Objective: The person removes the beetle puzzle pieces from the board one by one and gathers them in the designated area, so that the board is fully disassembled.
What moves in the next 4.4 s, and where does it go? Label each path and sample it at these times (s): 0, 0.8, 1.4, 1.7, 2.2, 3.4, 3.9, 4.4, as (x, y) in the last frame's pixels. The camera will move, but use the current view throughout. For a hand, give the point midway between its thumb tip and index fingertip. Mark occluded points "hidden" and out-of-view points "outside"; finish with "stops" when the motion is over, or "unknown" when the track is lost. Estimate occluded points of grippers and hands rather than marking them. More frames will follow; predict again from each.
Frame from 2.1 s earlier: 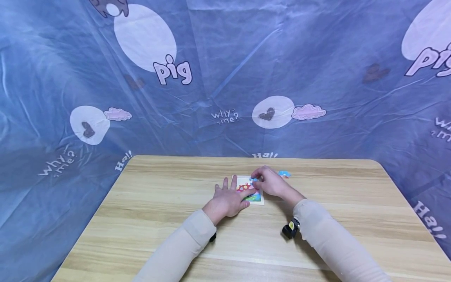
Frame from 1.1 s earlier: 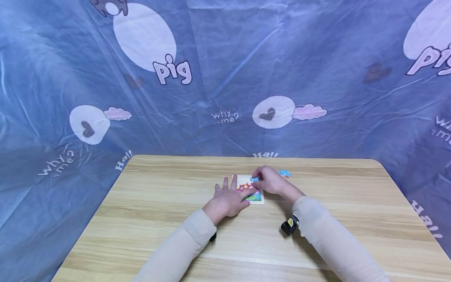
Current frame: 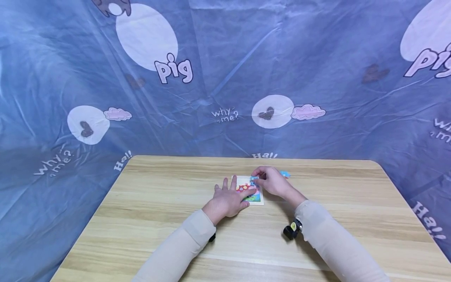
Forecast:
blue sky corner puzzle piece: (255, 179) (258, 180) (263, 176) (266, 175) (271, 175) (284, 176) (289, 176) (294, 177)
right hand: (258, 180) (263, 176) (267, 174) (270, 172) (277, 173) (290, 174) (294, 173) (300, 173)

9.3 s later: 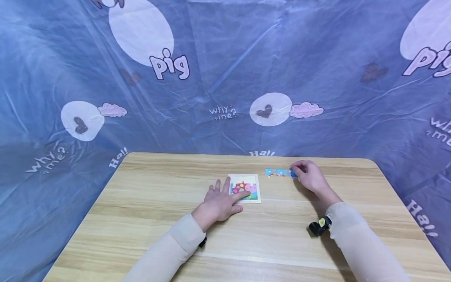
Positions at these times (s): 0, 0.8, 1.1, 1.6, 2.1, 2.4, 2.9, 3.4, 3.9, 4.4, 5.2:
right hand: (299, 167) (286, 169) (278, 171) (268, 173) (261, 175) (257, 177) (253, 179) (250, 180) (248, 181) (243, 185) (242, 188)

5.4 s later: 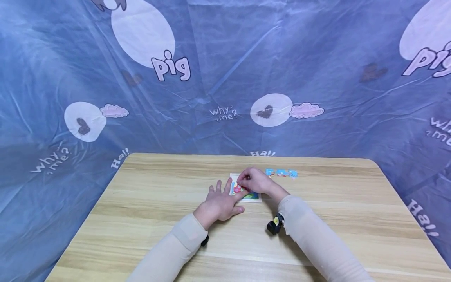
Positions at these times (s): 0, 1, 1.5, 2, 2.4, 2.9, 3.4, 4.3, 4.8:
red and light blue edge puzzle piece: (237, 187) (238, 185) (238, 185) (238, 186) (240, 185) (247, 184) (254, 182) (262, 180) (266, 181)
right hand: (242, 185) (244, 182) (244, 181) (244, 182) (247, 181) (254, 180) (261, 179) (269, 177) (272, 179)

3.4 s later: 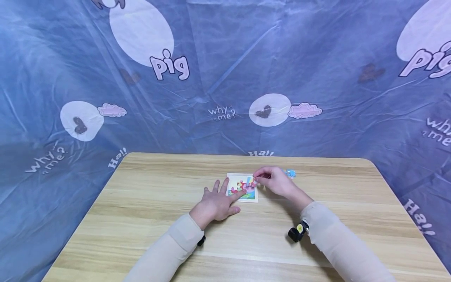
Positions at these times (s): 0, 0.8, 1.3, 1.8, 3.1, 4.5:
red and light blue edge puzzle piece: (252, 183) (260, 181) (264, 182) (268, 182) stops
right hand: (259, 180) (267, 178) (270, 180) (275, 181) stops

